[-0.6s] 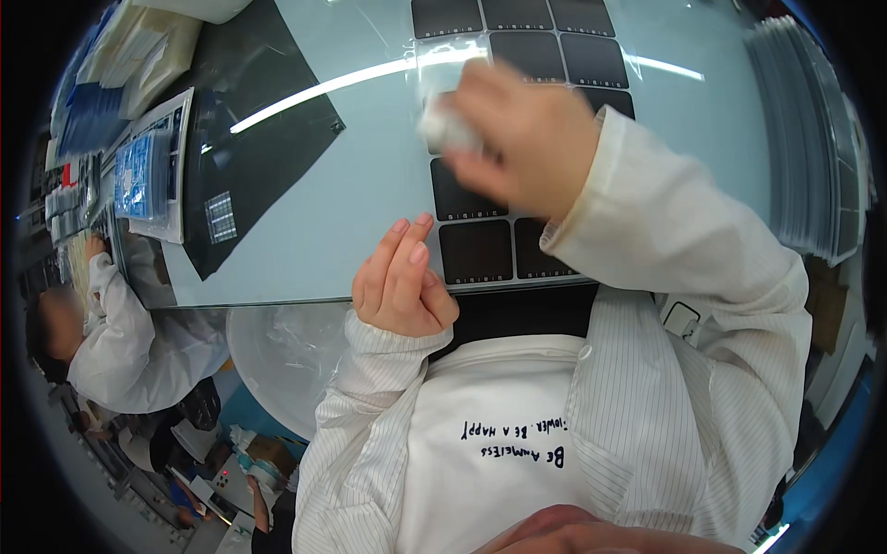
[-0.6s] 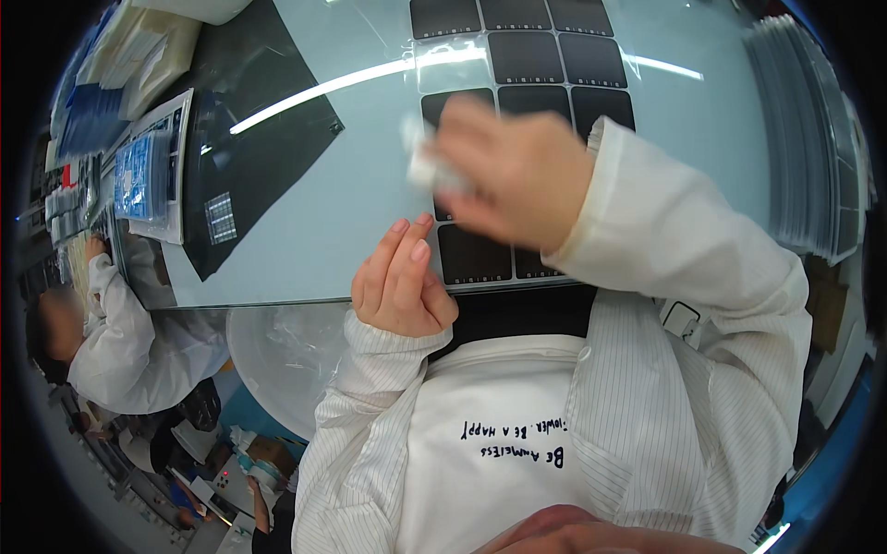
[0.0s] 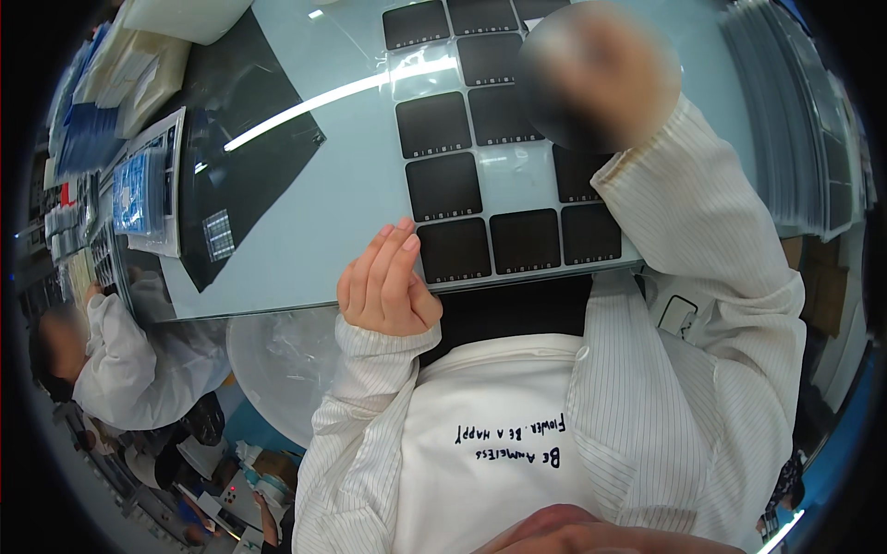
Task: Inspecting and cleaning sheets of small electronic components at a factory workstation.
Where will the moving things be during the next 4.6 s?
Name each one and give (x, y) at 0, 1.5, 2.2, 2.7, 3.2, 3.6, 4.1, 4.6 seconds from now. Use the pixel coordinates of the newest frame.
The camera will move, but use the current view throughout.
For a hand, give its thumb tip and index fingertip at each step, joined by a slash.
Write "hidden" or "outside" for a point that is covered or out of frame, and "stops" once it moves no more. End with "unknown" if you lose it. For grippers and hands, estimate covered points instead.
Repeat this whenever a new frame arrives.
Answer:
crumpled white wipe: hidden (504, 98) (494, 48) (402, 26) (707, 39) (715, 45) stops
clear sheet of black panels with two gaps: (503, 114) (496, 122) (499, 117) (491, 118) (505, 122) (514, 114) (462, 109) (257, 138)
left hand: (397, 269)/(408, 235) (396, 271)/(410, 242) (403, 272)/(418, 247) (405, 260)/(415, 230) (396, 262)/(414, 223) (407, 234)/(358, 170) (349, 186)/(344, 141) (196, 216)/(189, 198)
right hand: (548, 68)/(559, 43) (521, 104)/(518, 69) (507, 57)/(513, 26) (412, 34)/(425, 11) (674, 49)/(706, 19) (393, 531)/outside (384, 526)/outside (472, 409)/(429, 461)

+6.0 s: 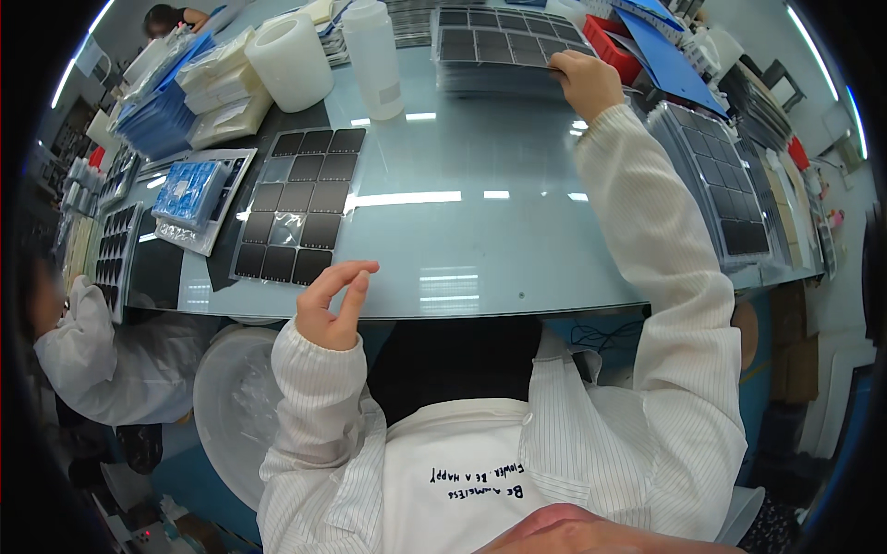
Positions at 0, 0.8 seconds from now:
full clear sheet of black panels: (510, 36) (489, 277)
left hand: (363, 275)/(374, 263) (416, 288)/(438, 267)
right hand: (555, 72)/(555, 67) (601, 257)/(606, 235)

